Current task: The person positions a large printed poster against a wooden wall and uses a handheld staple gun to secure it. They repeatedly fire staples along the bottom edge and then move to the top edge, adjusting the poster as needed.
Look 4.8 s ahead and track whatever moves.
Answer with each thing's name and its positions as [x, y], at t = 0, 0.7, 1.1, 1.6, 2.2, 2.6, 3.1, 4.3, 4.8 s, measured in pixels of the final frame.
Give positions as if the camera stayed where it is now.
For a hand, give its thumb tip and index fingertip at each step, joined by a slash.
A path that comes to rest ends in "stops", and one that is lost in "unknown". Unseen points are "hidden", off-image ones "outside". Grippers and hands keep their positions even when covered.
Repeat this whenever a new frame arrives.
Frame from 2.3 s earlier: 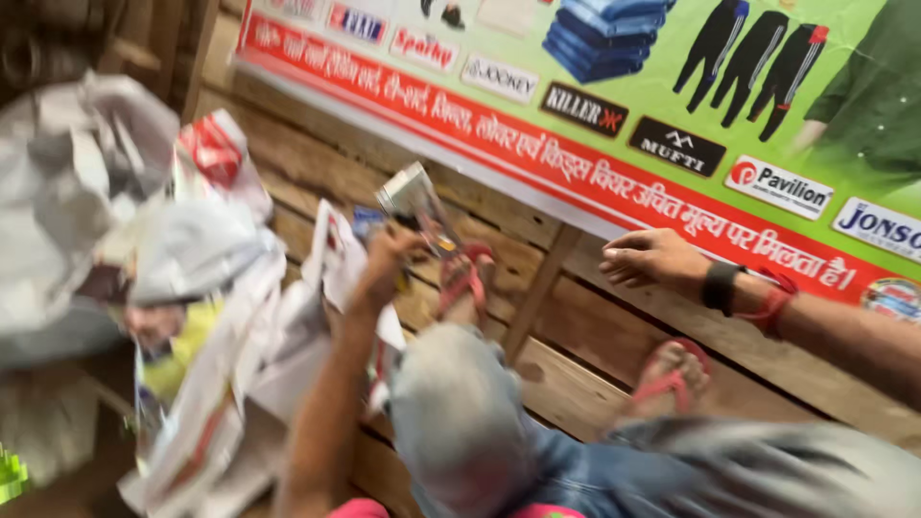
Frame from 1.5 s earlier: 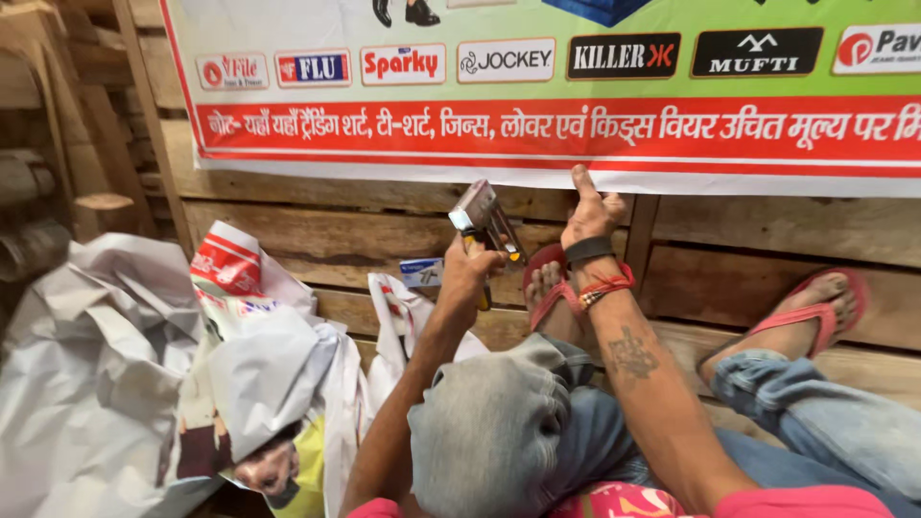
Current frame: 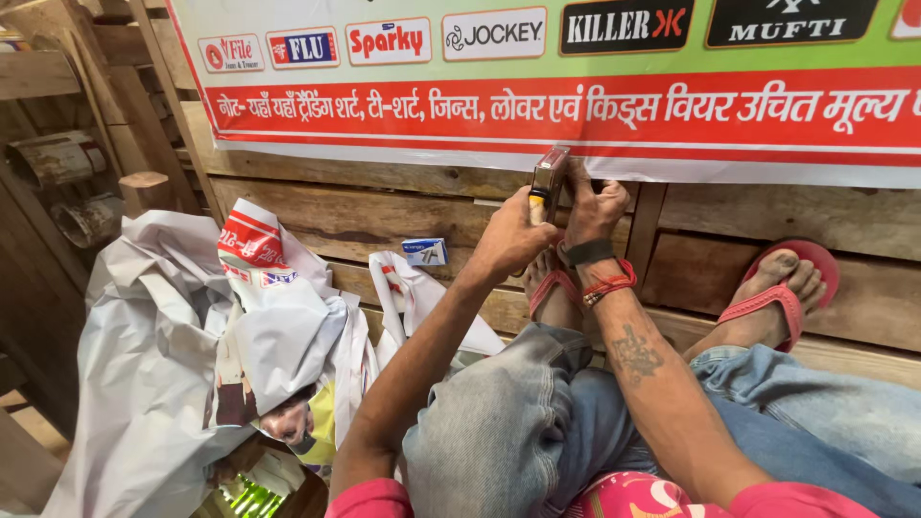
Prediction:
silver and yellow staple gun: [547, 184] [551, 188] [556, 181] [483, 212] [485, 171] [486, 169] [490, 179] [486, 267] [487, 256]
left hand: [557, 231]/[545, 203] [562, 221]/[547, 214] [573, 208]/[558, 203] [495, 246]/[493, 230] [488, 211]/[483, 199] [486, 206]/[479, 203] [495, 212]/[479, 203] [485, 302]/[488, 259] [491, 277]/[497, 247]
right hand: [579, 155]/[604, 187] [575, 165]/[587, 193] [578, 150]/[585, 183] [554, 135]/[574, 162] [504, 133]/[531, 158] [500, 136]/[520, 162] [500, 150]/[517, 175] [484, 225]/[462, 219] [488, 261]/[476, 233]

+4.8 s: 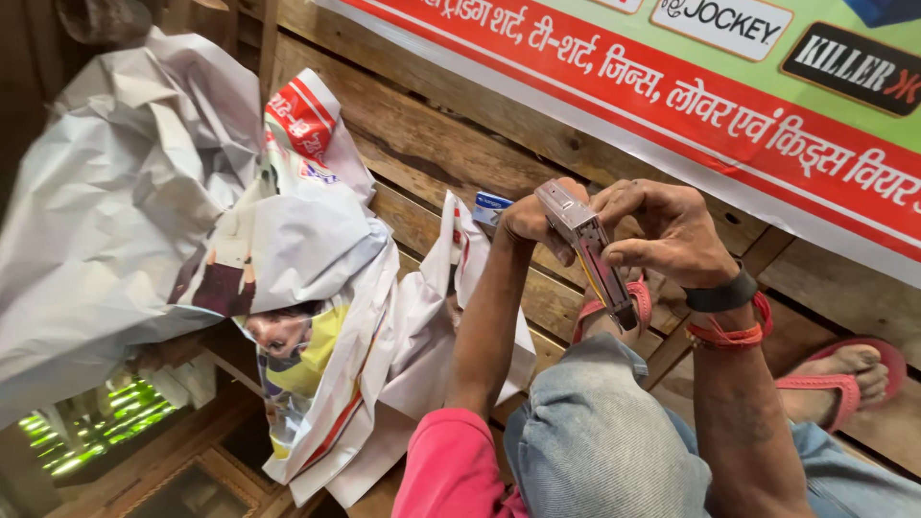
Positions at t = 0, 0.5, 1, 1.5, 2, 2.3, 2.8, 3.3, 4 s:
silver and yellow staple gun: [587, 250] [615, 217] [528, 222] [562, 181] [579, 152] [579, 158] [590, 161] [517, 182] [527, 131]
left hand: [569, 271]/[583, 244] [590, 235]/[604, 196] [547, 215]/[549, 230] [561, 226]/[568, 207] [566, 194]/[571, 165] [562, 199]/[563, 178] [591, 185]/[574, 178] [514, 220]/[519, 201] [506, 171]/[509, 153]
right hand: [608, 258]/[605, 224] [642, 196]/[628, 175] [554, 209]/[550, 203] [617, 120]/[623, 140] [615, 128]/[625, 179] [613, 139]/[623, 186] [615, 141]/[622, 188] [584, 123]/[590, 144] [556, 112]/[560, 123]

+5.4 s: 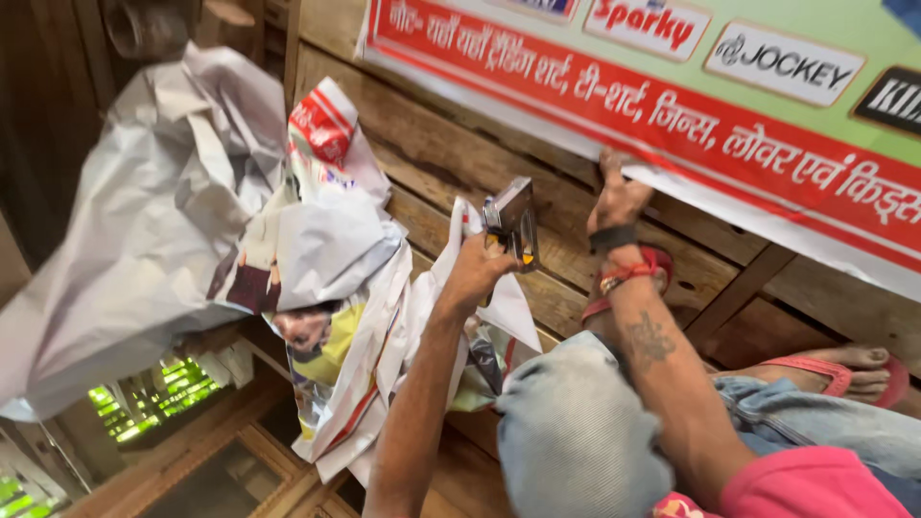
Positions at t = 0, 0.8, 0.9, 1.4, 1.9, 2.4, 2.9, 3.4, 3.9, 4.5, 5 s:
silver and yellow staple gun: [512, 223] [525, 164] [533, 165] [555, 202] [482, 189] [570, 164] [573, 172] [552, 186] [515, 257] [539, 266] [450, 188]
left hand: [518, 264]/[519, 249] [523, 208]/[526, 187] [525, 209]/[527, 186] [541, 245]/[553, 212] [498, 194]/[488, 196] [560, 207]/[562, 183] [565, 205]/[557, 197] [560, 222]/[558, 224] [511, 277]/[524, 248] [529, 285]/[548, 258] [447, 156]/[454, 168]
right hand: [607, 132]/[629, 125] [569, 124]/[585, 148] [578, 128]/[583, 161] [613, 142]/[618, 178] [607, 139]/[606, 172] [603, 138]/[620, 185] [602, 148]/[615, 199] [604, 143]/[608, 183] [597, 156]/[585, 168] [595, 159]/[587, 161] [593, 155]/[587, 161]

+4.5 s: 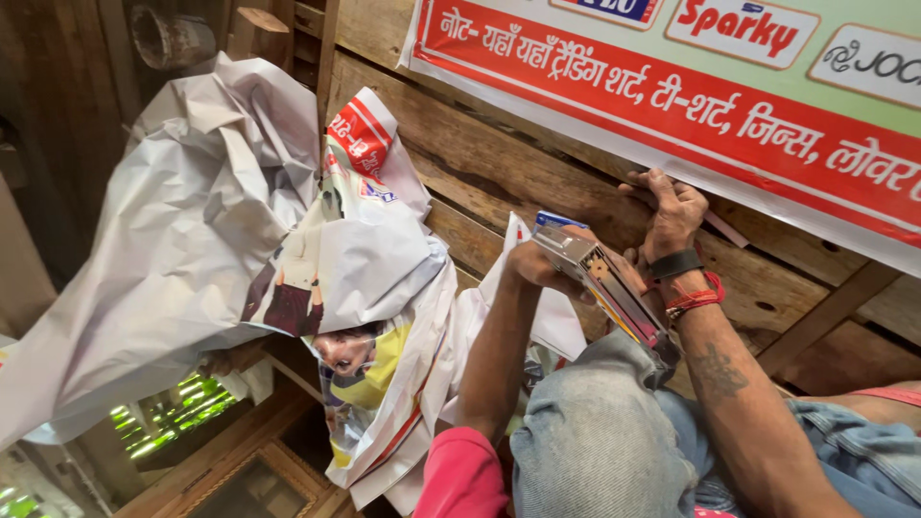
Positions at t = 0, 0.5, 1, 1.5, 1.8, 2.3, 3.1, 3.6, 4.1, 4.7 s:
silver and yellow staple gun: [602, 282] [497, 198] [578, 194] [619, 177] [618, 179] [614, 190] [545, 172] [550, 154] [556, 153] [514, 184]
left hand: [591, 303]/[612, 274] [494, 164]/[501, 177] [583, 237]/[584, 212] [604, 222]/[603, 202] [605, 223]/[604, 202] [616, 215]/[605, 209] [540, 211]/[541, 194] [540, 191]/[540, 171] [558, 176]/[550, 176] [506, 224]/[512, 194]
right hand: [656, 166]/[645, 169] [655, 163]/[646, 168] [662, 151]/[675, 166] [651, 155]/[655, 189] [644, 161]/[643, 182] [642, 171]/[658, 169] [597, 131]/[608, 131] [590, 131]/[597, 171] [591, 129]/[604, 157] [593, 123]/[614, 118]

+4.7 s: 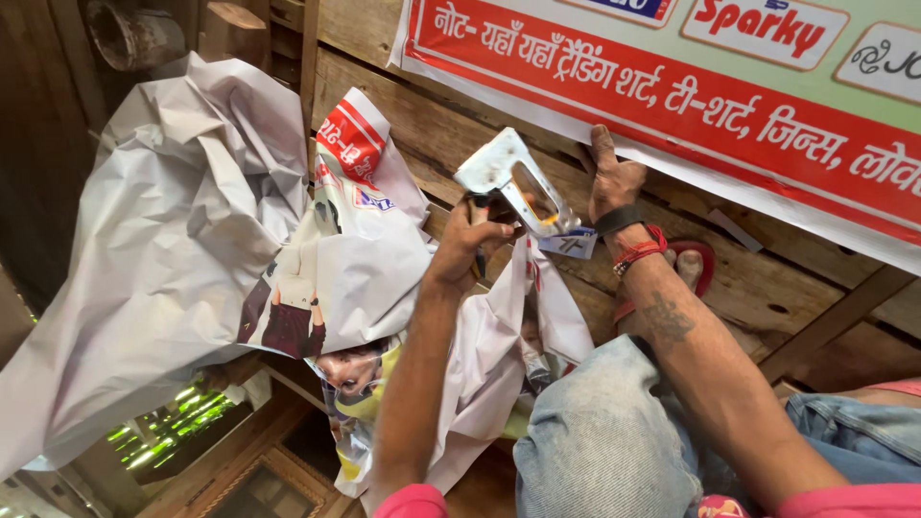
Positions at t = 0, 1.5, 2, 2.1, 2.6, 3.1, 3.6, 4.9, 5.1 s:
silver and yellow staple gun: [515, 184] [540, 141] [547, 144] [545, 137] [478, 190] [470, 180] [557, 260] [625, 226] [625, 215]
left hand: [509, 227]/[513, 195] [525, 182]/[524, 167] [549, 167]/[539, 164] [557, 161]/[541, 155] [482, 226]/[485, 203] [492, 187]/[483, 183] [546, 287]/[563, 236] [629, 279]/[626, 210] [624, 259]/[621, 190]
right hand: [594, 116]/[614, 109] [567, 121]/[571, 138] [568, 122]/[579, 126] [569, 116]/[588, 113] [563, 118]/[580, 104] [564, 113]/[583, 99] [580, 260]/[530, 208] [612, 202]/[651, 151] [733, 160]/[707, 148]

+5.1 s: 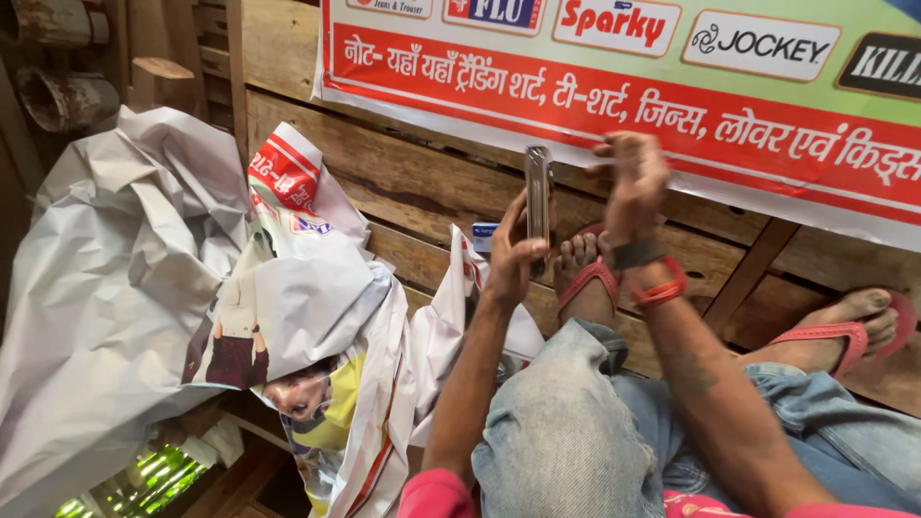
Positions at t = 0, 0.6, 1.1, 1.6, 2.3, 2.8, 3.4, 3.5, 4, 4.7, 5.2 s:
silver and yellow staple gun: [538, 206] [448, 195] [474, 196] [545, 187] [539, 191] [543, 185] [499, 196] [509, 201] [557, 178] [613, 147] [739, 88]
left hand: [540, 245]/[535, 185] [472, 229]/[442, 193] [490, 228]/[463, 191] [541, 251]/[540, 225] [530, 239]/[534, 223] [528, 239]/[531, 232] [516, 254]/[487, 216] [500, 262]/[460, 222] [491, 202]/[481, 180] [570, 219]/[540, 202] [646, 175]/[606, 173]
right hand: [614, 141]/[600, 136] [438, 210]/[470, 204] [463, 214]/[480, 202] [527, 229]/[540, 184] [527, 207]/[539, 187] [532, 205]/[548, 188] [511, 211]/[525, 156] [523, 196]/[512, 155] [580, 149]/[571, 124] [646, 127]/[673, 91] [864, 61]/[839, 19]

